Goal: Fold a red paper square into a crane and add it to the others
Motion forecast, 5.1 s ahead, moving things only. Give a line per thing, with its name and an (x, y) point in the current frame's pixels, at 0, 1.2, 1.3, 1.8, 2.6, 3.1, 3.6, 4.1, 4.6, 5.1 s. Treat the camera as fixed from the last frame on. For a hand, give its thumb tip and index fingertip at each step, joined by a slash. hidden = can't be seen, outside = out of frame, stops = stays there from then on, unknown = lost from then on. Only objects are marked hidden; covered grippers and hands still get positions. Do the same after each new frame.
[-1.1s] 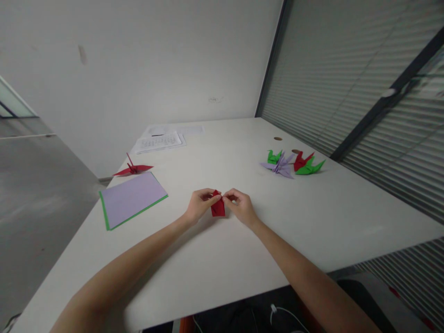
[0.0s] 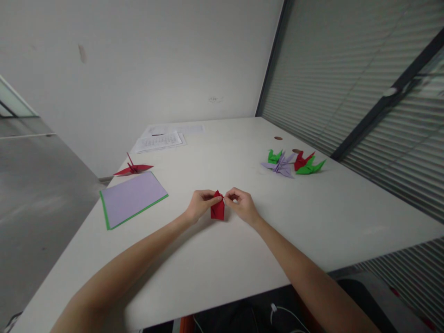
folded red paper crane: (218, 207) (217, 207) (217, 207) (217, 207) (216, 207) (217, 206) (219, 204) (223, 195) (223, 194) (219, 190)

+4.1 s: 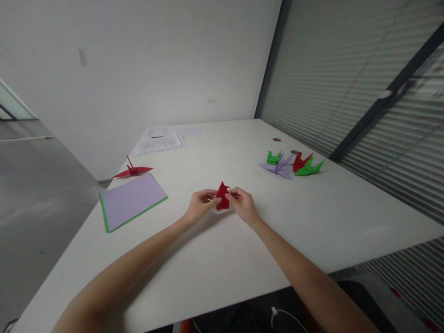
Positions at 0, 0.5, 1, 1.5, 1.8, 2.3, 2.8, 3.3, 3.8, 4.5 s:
right hand: (225, 194)/(226, 197) (226, 194)/(227, 194) (223, 197)/(223, 199) (221, 200)/(221, 198) (222, 198)/(220, 199) (224, 198)/(223, 190) (221, 203)/(223, 193) (228, 193)/(231, 188) (224, 197)/(226, 193) (223, 200)/(223, 196)

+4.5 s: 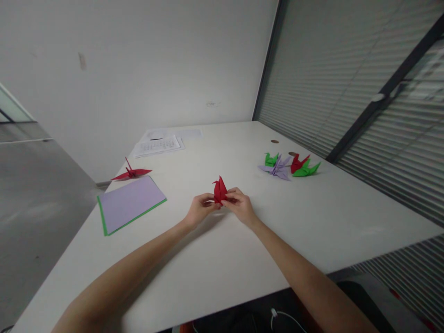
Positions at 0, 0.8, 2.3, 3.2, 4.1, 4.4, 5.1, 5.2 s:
folded red paper crane: (220, 191) (218, 191) (220, 190) (221, 198) (224, 201) (224, 201) (225, 199) (225, 197)
left hand: (222, 205)/(220, 201) (219, 202)/(218, 197) (221, 203)/(220, 196) (213, 193)/(213, 187) (213, 195)/(216, 193) (212, 194)/(213, 195) (212, 192)/(208, 189) (213, 192)/(210, 193)
right hand: (222, 202)/(221, 198) (223, 201)/(220, 197) (223, 201)/(226, 198) (226, 204)/(225, 201) (229, 203)/(226, 202) (230, 203)/(228, 203) (232, 202)/(230, 201) (231, 201)/(231, 200)

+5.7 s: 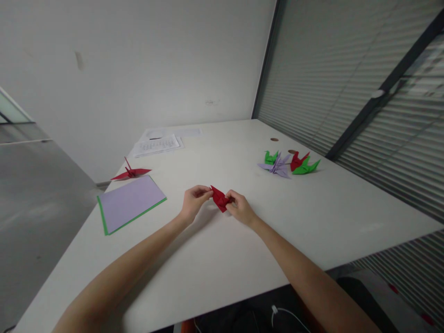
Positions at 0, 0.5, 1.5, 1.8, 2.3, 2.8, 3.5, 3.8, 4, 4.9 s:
left hand: (214, 193)/(211, 191) (212, 192)/(207, 187) (216, 195)/(213, 198) (217, 195)/(213, 198) (216, 195)/(212, 198) (214, 191)/(210, 198) (221, 201)/(220, 198) stops
right hand: (228, 205)/(226, 203) (227, 206)/(227, 205) (222, 199)/(224, 191) (222, 199)/(227, 193) (222, 200)/(225, 199) (221, 200)/(223, 199) stops

